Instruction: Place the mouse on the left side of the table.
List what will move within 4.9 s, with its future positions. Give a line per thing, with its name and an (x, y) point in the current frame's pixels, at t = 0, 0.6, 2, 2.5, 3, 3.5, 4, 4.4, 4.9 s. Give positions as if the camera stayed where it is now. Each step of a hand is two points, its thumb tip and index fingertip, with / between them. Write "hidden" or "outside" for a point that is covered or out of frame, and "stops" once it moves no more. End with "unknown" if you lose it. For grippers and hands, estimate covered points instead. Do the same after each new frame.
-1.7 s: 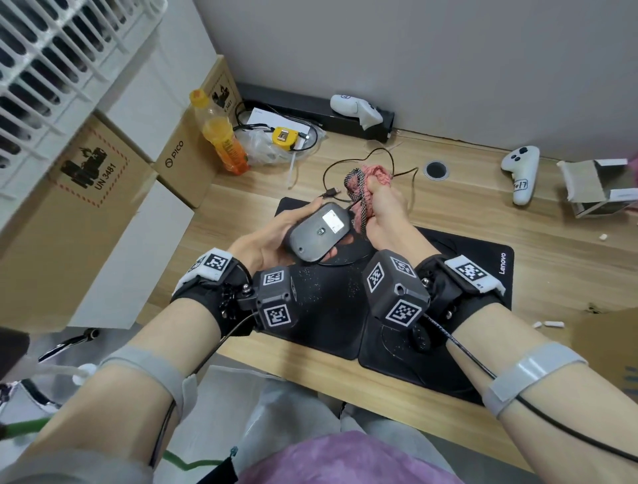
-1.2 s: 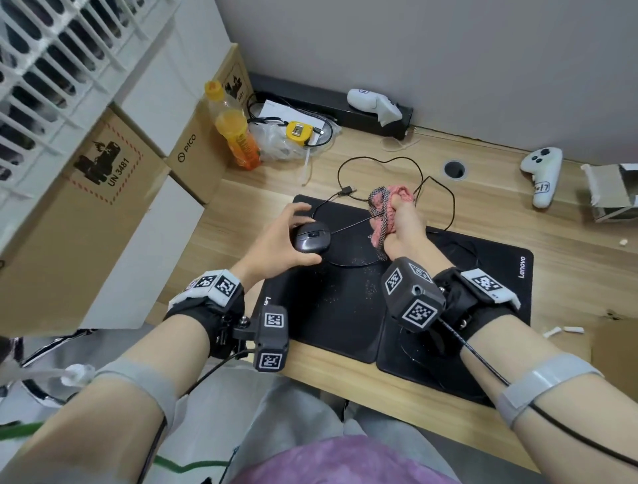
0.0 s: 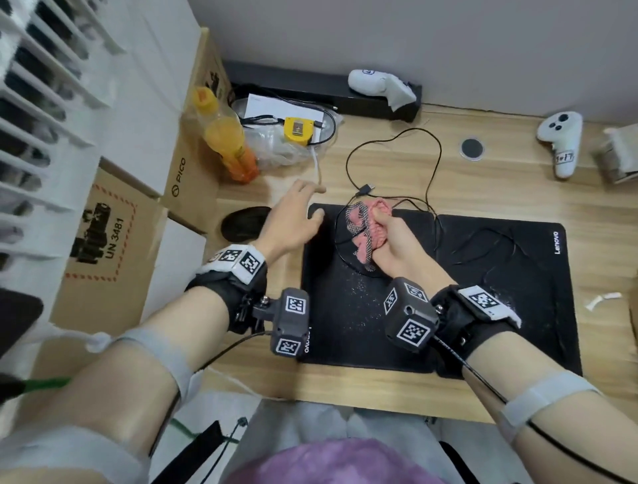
pink towel: (367, 228) (368, 229) (389, 243) (421, 250) (395, 255) (343, 245) (390, 237) (359, 237) (350, 242)
left hand: (323, 211)/(324, 190) (348, 240)/(354, 259) (376, 235)/(375, 247) (321, 256)/(328, 272) (228, 218)/(229, 189) (317, 225)/(326, 223) (222, 216)/(235, 202) (312, 218)/(321, 223) (316, 214)/(346, 230)
right hand: (372, 214)/(361, 211) (374, 219)/(360, 219) (394, 233)/(382, 228) (423, 240)/(422, 237) (396, 241)/(393, 239) (343, 232)/(334, 230) (395, 227)/(393, 223) (363, 225)/(362, 220) (346, 232)/(344, 227)

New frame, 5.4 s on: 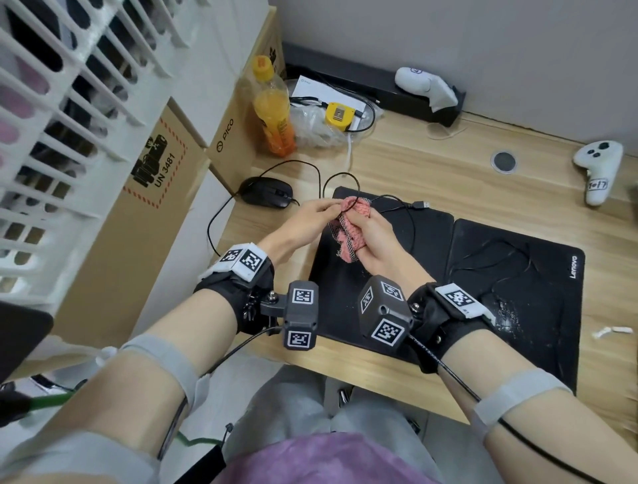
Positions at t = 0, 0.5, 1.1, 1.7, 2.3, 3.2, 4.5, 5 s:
pink towel: (350, 226) (352, 218) (382, 227) (356, 222) (378, 213) (371, 225) (362, 216) (348, 204)
left hand: (341, 205)/(351, 202) (275, 197)/(279, 187) (240, 197)/(241, 184) (300, 189)/(307, 174) (298, 205)/(298, 224) (322, 208)/(336, 188) (327, 224)/(341, 191) (337, 192)/(340, 192)
right hand: (345, 216)/(342, 209) (354, 205)/(358, 206) (386, 213)/(387, 209) (357, 206)/(353, 204) (381, 202)/(378, 202) (374, 212)/(371, 209) (354, 203)/(357, 199) (344, 192)/(339, 192)

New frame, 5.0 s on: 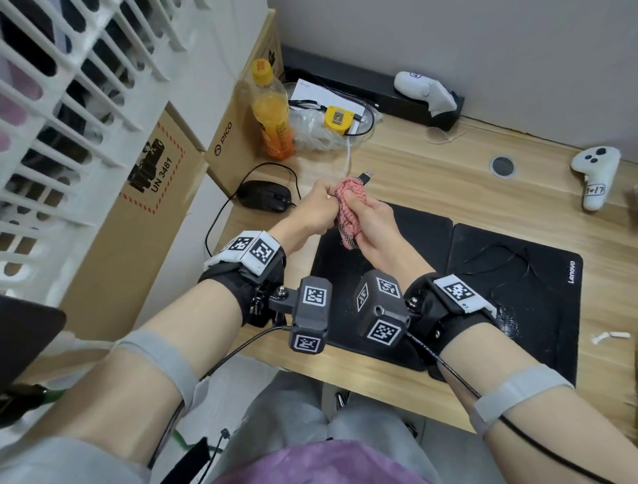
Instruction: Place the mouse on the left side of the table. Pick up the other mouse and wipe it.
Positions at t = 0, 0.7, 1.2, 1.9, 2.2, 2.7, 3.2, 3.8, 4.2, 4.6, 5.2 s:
pink towel: (348, 209) (378, 210) (400, 225) (455, 243) (458, 233) (426, 219) (369, 210) (336, 193) (361, 213) (371, 232) (562, 319)
left hand: (336, 196)/(340, 197) (363, 198)/(370, 194) (387, 203)/(385, 205) (426, 212)/(425, 212) (428, 214)/(429, 225) (405, 220)/(397, 240) (352, 212)/(343, 228) (319, 199)/(312, 214) (249, 186)/(236, 170) (327, 194)/(333, 170) (482, 293)/(491, 295)
right hand: (344, 196)/(339, 197) (369, 195)/(364, 196) (395, 201)/(387, 207) (464, 218)/(453, 224) (476, 213)/(455, 207) (410, 206)/(410, 202) (365, 198)/(350, 204) (329, 178)/(332, 198) (359, 202)/(356, 209) (372, 227)/(374, 223) (577, 310)/(559, 303)

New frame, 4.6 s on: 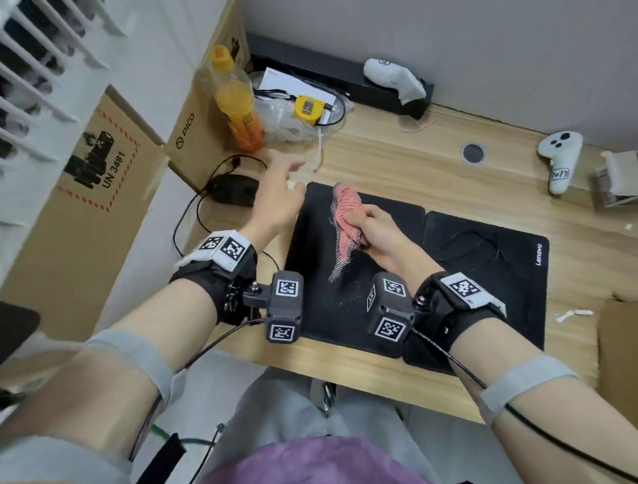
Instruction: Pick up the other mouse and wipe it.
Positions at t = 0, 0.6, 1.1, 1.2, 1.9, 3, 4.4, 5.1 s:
pink towel: (345, 224) (531, 302) (502, 315) (506, 311) (514, 284) (526, 283) (506, 271) (496, 261)
glossy black wired mouse: hidden (479, 320) (476, 323) (478, 317) (474, 279) (477, 256) (462, 254) (463, 268)
left hand: (298, 185)/(304, 161) (455, 280)/(463, 282) (467, 305)/(478, 312) (470, 303)/(479, 311) (468, 267)/(484, 267) (482, 240)/(502, 245) (475, 235)/(498, 232) (485, 253)/(495, 245)
right hand: (346, 219)/(348, 214) (544, 293)/(529, 286) (514, 307)/(497, 303) (519, 301)/(499, 299) (525, 279)/(507, 269) (521, 273)/(515, 260) (511, 265)/(493, 237) (507, 244)/(501, 242)

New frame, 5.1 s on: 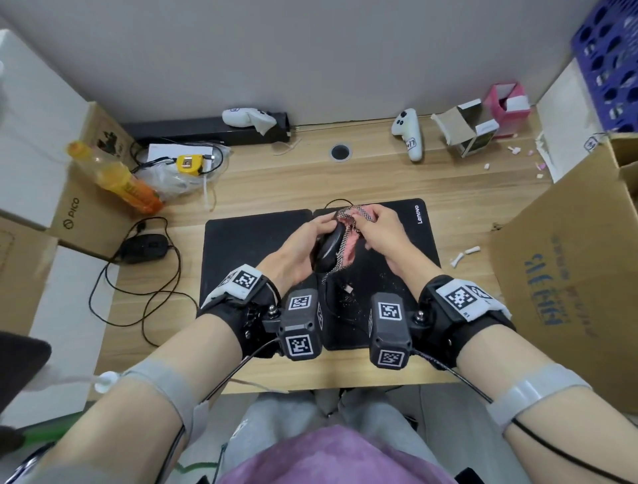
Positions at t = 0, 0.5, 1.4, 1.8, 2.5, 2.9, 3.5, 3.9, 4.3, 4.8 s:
pink towel: (352, 230) (368, 213) (352, 218) (369, 200) (352, 197) (373, 196) (354, 191) (367, 177) (357, 195) (372, 192)
glossy black wired mouse: (329, 245) (336, 243) (332, 233) (346, 227) (335, 225) (348, 234) (337, 233) (346, 226) (341, 233) (346, 233)
left hand: (333, 226)/(345, 217) (342, 223)/(347, 220) (332, 208)/(349, 211) (345, 206)/(358, 208) (334, 201)/(352, 202) (353, 212)/(365, 212) (333, 212)/(351, 211) (345, 204)/(360, 201) (340, 210)/(360, 208) (346, 209)/(363, 207)
right hand: (352, 213)/(351, 213) (364, 208)/(371, 202) (346, 212)/(349, 202) (365, 196)/(368, 187) (345, 196)/(347, 181) (367, 194)/(368, 184) (342, 192)/(346, 179) (354, 176)/(359, 165) (349, 197)/(353, 185) (360, 188)/(368, 182)

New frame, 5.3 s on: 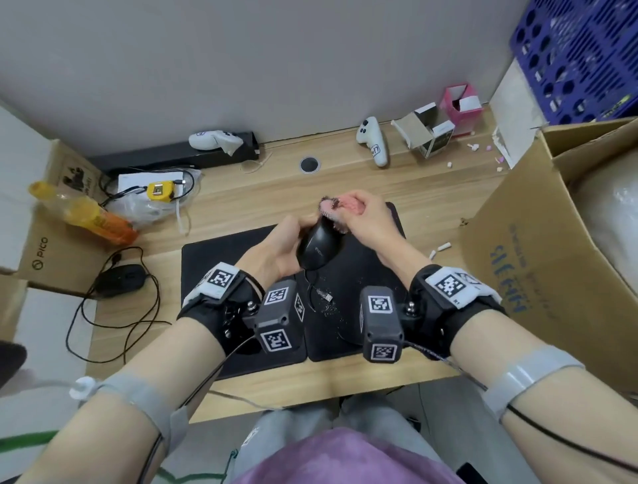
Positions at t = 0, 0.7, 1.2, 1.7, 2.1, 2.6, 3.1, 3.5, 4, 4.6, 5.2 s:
pink towel: (341, 208) (313, 244) (306, 224) (259, 239) (219, 258) (275, 243) (299, 221) (306, 210) (315, 206) (305, 226) (309, 232)
glossy black wired mouse: (319, 244) (293, 237) (268, 235) (235, 257) (199, 262) (254, 254) (276, 242) (283, 230) (290, 223) (278, 223) (279, 228)
left hand: (320, 222)/(337, 222) (292, 225)/(312, 225) (262, 215)/(276, 213) (231, 238)/(250, 240) (192, 243)/(211, 247) (243, 236)/(259, 232) (265, 226)/(281, 226) (276, 213)/(291, 216) (282, 205)/(298, 210) (271, 205)/(284, 208) (270, 213)/(279, 212)
right hand: (331, 211)/(332, 202) (315, 238)/(311, 225) (303, 221)/(308, 209) (246, 237)/(248, 226) (207, 260)/(208, 246) (263, 237)/(265, 227) (289, 213)/(286, 207) (291, 209)/(296, 194) (307, 200)/(305, 192) (296, 219)/(292, 211) (296, 226)/(290, 222)

